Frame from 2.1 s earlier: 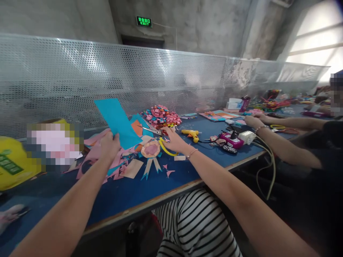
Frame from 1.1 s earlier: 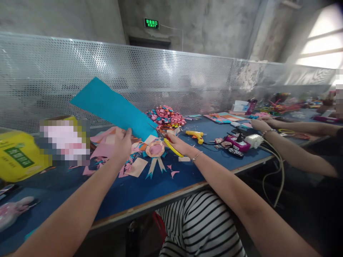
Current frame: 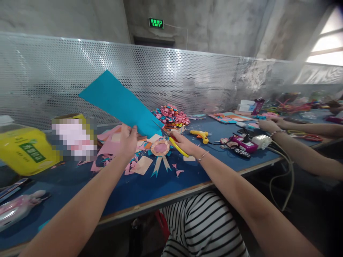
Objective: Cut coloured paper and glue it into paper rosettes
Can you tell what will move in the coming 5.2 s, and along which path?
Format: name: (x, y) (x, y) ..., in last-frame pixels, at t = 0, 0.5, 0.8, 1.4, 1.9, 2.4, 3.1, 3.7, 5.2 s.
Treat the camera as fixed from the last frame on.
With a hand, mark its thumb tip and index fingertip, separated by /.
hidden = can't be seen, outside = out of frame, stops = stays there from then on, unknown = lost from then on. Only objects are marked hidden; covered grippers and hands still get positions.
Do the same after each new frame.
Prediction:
blue paper sheet: (120, 104) (121, 103) (122, 103) (123, 104) (124, 105) (132, 108) (131, 107) (133, 108) (138, 109)

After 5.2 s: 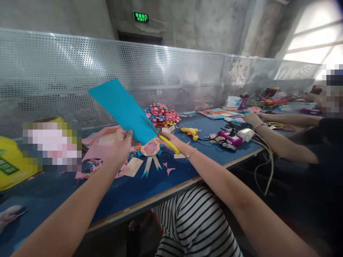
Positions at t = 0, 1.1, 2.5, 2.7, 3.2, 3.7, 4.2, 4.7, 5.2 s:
blue paper sheet: (123, 111) (129, 113) (135, 120) (135, 122) (135, 121) (138, 121) (139, 122) (139, 123) (145, 126)
left hand: (134, 130)/(129, 129) (138, 131)/(136, 127) (139, 132)/(139, 133) (140, 133)/(140, 133) (140, 132)/(141, 134) (144, 134)/(143, 135) (146, 134)/(146, 134) (146, 135)/(146, 134) (148, 137)/(146, 137)

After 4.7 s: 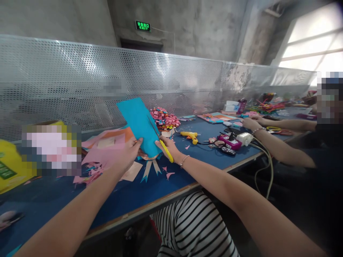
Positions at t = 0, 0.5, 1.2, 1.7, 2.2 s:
blue paper sheet: (140, 127) (145, 130) (139, 134) (143, 139) (140, 135)
left hand: (147, 138)/(146, 138) (148, 140)/(146, 141) (140, 134)/(142, 134) (145, 137)/(145, 136) (146, 137)/(146, 138)

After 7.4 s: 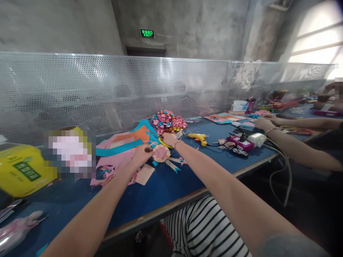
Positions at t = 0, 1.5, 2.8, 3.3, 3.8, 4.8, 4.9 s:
yellow-handled scissors: (162, 141) (167, 141) (171, 140) (175, 143) (174, 151) stops
narrow blue paper strip: hidden (142, 133) (148, 136) (141, 137) (151, 151) (150, 138) (150, 139)
right hand: (162, 139)/(162, 139) (163, 145)/(165, 139) (166, 140)/(170, 140) (174, 142)/(177, 140) (175, 150)/(174, 145) (172, 151)/(174, 149) (172, 151)/(175, 149)

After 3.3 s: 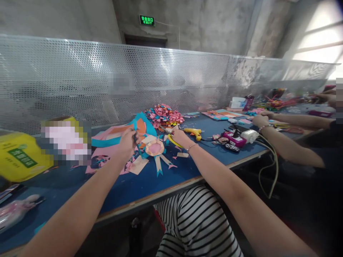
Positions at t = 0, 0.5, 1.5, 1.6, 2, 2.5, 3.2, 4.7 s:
yellow-handled scissors: (170, 137) (168, 145) (168, 145) (168, 145) (168, 145) (167, 140) (167, 133) (165, 139)
narrow blue paper strip: (136, 130) (144, 144) (144, 131) (144, 132) (146, 134) (144, 138) (139, 135) (144, 132)
left hand: (139, 132)/(137, 132) (144, 134)/(136, 131) (147, 134)/(145, 135) (146, 132)/(145, 136) (149, 134)/(147, 135) (149, 135)/(146, 136) (138, 132)/(139, 129) (136, 136)/(146, 132)
right hand: (169, 136)/(172, 134) (170, 144)/(169, 139) (167, 145)/(169, 143) (167, 144)/(170, 143) (165, 139)/(165, 140) unknown

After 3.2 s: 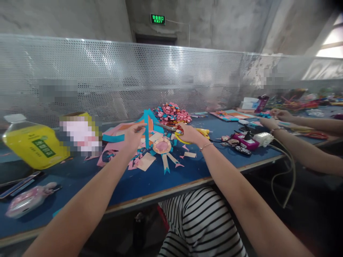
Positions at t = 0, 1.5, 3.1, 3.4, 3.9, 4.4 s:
yellow-handled scissors: (175, 131) (172, 137) (184, 143) stops
yellow glue gun: (203, 132) (203, 132) (197, 120) (183, 118) (180, 121) (179, 122)
narrow blue paper strip: (147, 131) (153, 129) (150, 134) (150, 134) (154, 133) (154, 133)
left hand: (146, 129)/(147, 125) (144, 133)/(154, 129) (153, 136)/(150, 137) (153, 135)/(151, 138) (159, 139)/(159, 141) (159, 139)/(159, 142)
right hand: (175, 136)/(177, 127) (172, 139)/(173, 133) (198, 126)/(198, 121) (183, 125)/(188, 118) (183, 127)/(185, 120) (183, 127)/(186, 122)

